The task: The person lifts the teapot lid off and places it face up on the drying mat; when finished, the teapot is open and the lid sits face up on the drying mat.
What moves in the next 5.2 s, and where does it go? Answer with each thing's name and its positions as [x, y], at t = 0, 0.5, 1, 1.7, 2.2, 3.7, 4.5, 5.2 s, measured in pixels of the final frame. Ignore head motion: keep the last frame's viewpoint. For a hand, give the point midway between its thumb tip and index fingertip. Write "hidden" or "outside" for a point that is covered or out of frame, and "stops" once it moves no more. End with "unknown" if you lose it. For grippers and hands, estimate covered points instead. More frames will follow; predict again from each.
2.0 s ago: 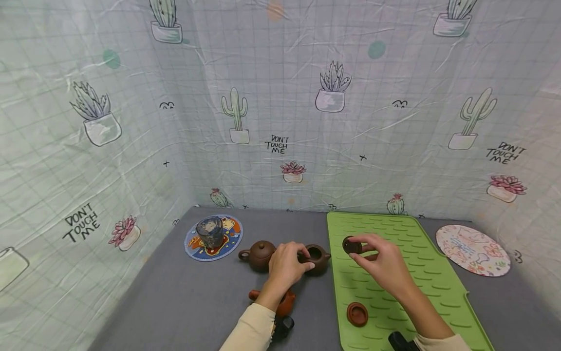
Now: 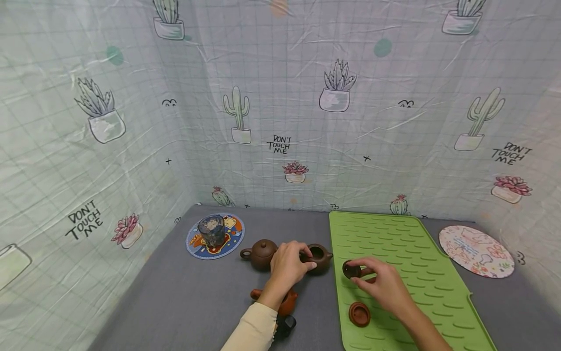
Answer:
small dark brown teapot lid: [352, 269] [350, 273] [350, 278] stops
right hand: [348, 273] [346, 277] [346, 281] [345, 287] [346, 285] [348, 285] [349, 286] [348, 280]

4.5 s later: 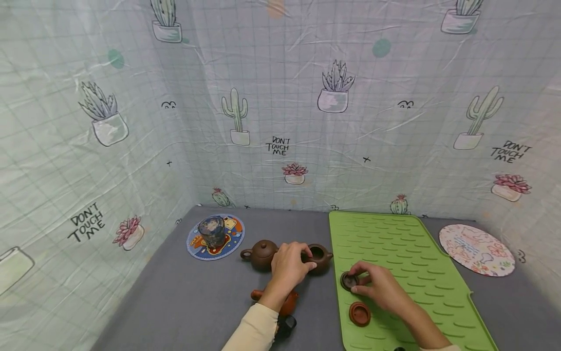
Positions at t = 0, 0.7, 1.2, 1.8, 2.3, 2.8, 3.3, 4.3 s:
left hand: [313, 263] [311, 259] [305, 253] [289, 250] [269, 251] [250, 255] [252, 257] [258, 258]
right hand: [349, 286] [348, 279] [335, 263] [309, 255] [287, 249] [270, 252] [261, 254] [261, 260]

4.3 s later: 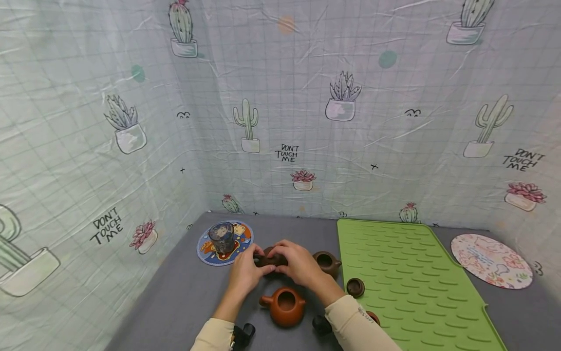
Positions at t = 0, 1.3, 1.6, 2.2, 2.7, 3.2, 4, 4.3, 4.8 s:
wider brown clay teapot lid: [273, 254] [272, 256] [272, 255] [273, 249] [275, 251] [276, 248] [276, 245] [277, 244] [281, 239]
right hand: [270, 265] [268, 265] [268, 265] [269, 261] [273, 256] [273, 245] [274, 248] [275, 248] [280, 243]

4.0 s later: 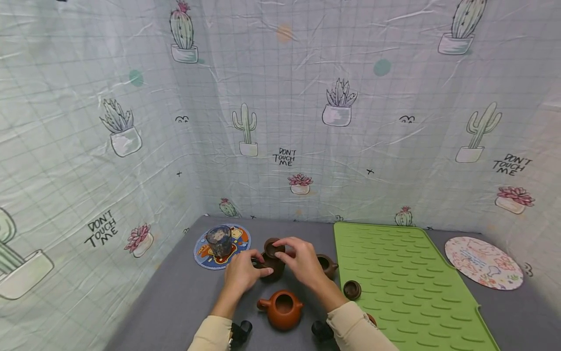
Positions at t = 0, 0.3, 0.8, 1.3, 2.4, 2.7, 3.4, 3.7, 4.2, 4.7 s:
wider brown clay teapot lid: [274, 248] [275, 246] [279, 242] [287, 231] [310, 221] [314, 219] [336, 222] [346, 222] [354, 222] [359, 224]
right hand: [272, 251] [273, 251] [278, 246] [286, 236] [310, 226] [314, 225] [336, 228] [345, 227] [354, 228] [360, 230]

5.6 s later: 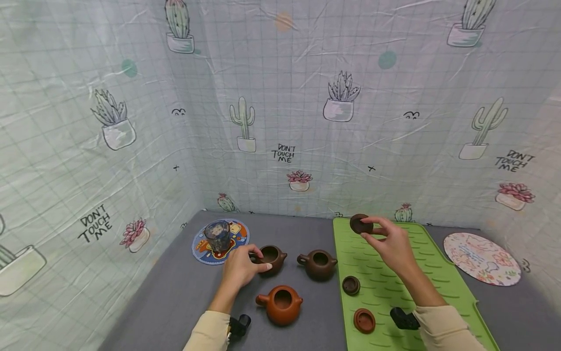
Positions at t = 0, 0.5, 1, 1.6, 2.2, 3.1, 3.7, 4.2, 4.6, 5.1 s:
wider brown clay teapot lid: [361, 224] [360, 230] [358, 237] [356, 242] [354, 248] [353, 256] stops
right hand: [361, 229] [360, 235] [357, 242] [356, 247] [354, 252] [353, 261] stops

